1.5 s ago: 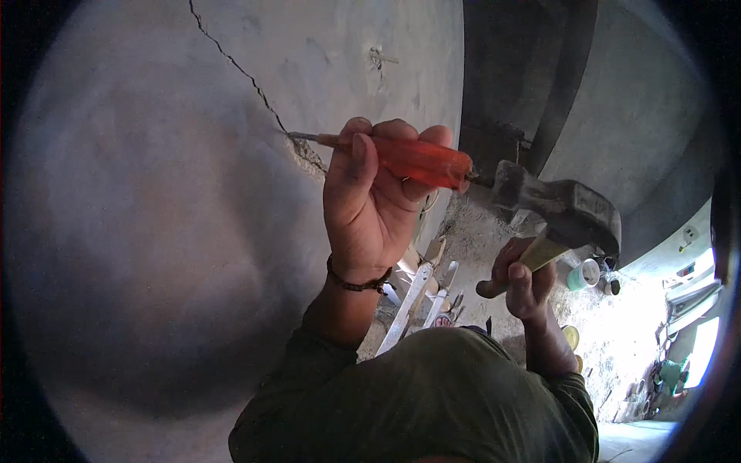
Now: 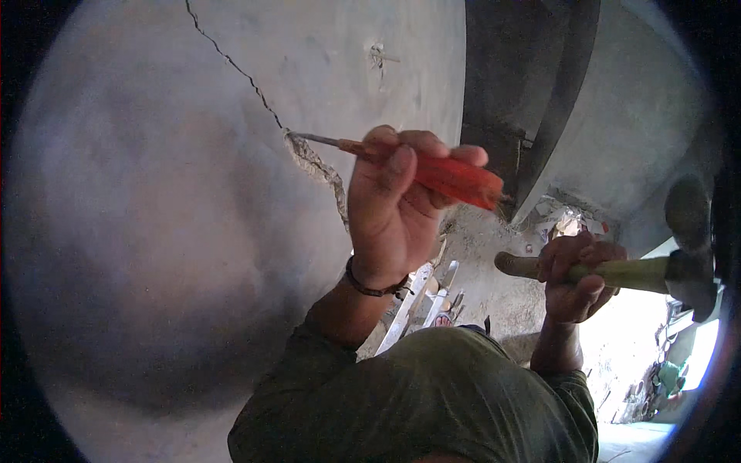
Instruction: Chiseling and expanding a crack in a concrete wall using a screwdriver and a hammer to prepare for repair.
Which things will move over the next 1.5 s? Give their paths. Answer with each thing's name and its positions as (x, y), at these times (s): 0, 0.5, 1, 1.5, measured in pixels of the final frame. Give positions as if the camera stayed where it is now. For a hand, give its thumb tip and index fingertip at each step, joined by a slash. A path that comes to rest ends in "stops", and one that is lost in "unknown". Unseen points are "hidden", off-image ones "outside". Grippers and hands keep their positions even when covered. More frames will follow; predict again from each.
red-handled screwdriver: (408, 164) (387, 160) (383, 157) (380, 146)
claw hammer with yellow-green handle: (648, 273) (621, 244) (567, 257) (569, 237)
left hand: (394, 152)/(407, 134) (360, 144)/(367, 127) (344, 144)/(353, 129) (346, 139)/(353, 112)
right hand: (597, 293)/(588, 249) (579, 269)/(565, 238) (531, 282)/(527, 258) (529, 264)/(521, 255)

